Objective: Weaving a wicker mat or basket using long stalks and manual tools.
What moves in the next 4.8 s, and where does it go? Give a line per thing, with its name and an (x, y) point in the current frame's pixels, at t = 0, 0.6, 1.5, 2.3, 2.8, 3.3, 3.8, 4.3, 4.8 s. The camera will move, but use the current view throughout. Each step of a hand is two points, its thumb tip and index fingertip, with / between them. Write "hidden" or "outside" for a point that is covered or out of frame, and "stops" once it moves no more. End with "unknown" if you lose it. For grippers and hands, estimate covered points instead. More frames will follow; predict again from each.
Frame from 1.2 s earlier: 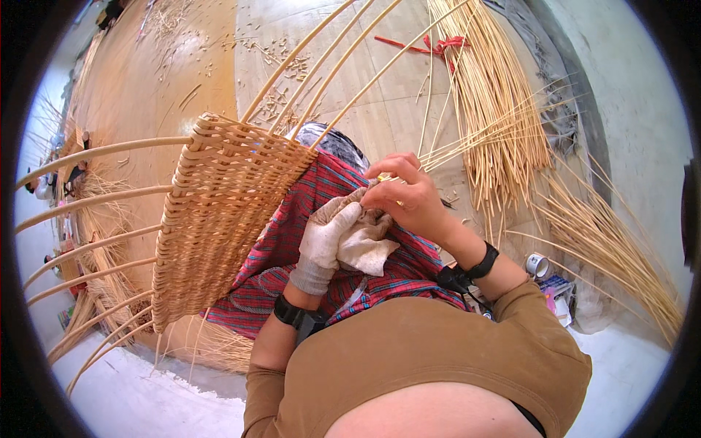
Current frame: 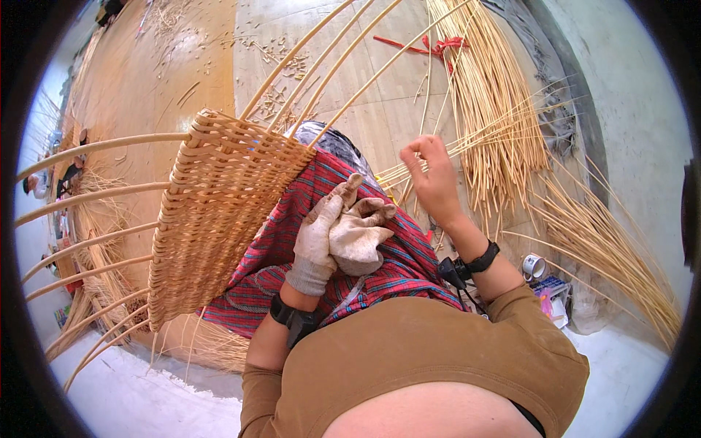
stained white work glove: (359, 237) (363, 248) (358, 244) (346, 255) (348, 245) (355, 243) (361, 248) (358, 220) (370, 179)
left hand: (337, 196)/(366, 183) (362, 220)/(364, 191) (344, 208)/(355, 185) (337, 209)/(362, 193) (334, 202)/(345, 180) (342, 200)/(350, 176) (349, 213)/(354, 183) (307, 186)/(331, 158) (333, 200)/(328, 183)
right hand: (400, 154)/(404, 152) (372, 205)/(372, 204) (368, 205)/(364, 200) (376, 211)/(375, 212) (387, 175)/(374, 173) (402, 161)/(393, 163) (371, 183)/(368, 194) (385, 171)/(380, 167) (419, 160)/(433, 166)

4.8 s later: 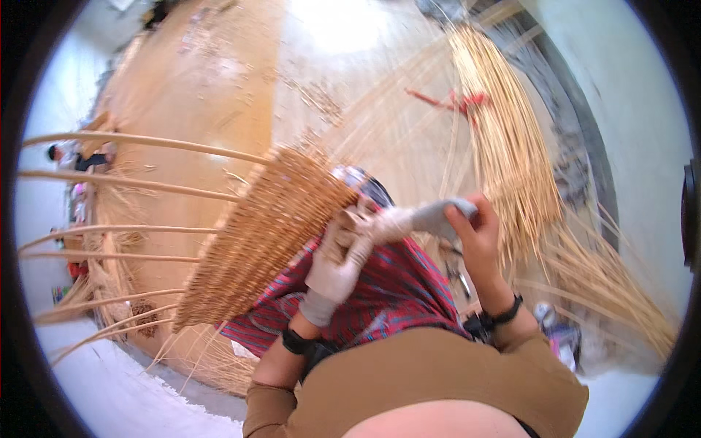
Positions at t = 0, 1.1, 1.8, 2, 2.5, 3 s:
stained white work glove: (403, 222) (314, 274) (318, 221) (348, 210) (344, 211) (301, 279)
left hand: (368, 238)/(365, 223) (310, 266)/(326, 252) (363, 256)/(352, 249) (398, 270)/(384, 271) (419, 297)/(406, 293) (385, 286)/(379, 276)
right hand: (446, 209)/(457, 215) (302, 276)/(293, 266) (313, 236)/(301, 223) (308, 220)/(297, 210) (315, 193)/(303, 197) (284, 257)/(235, 218)

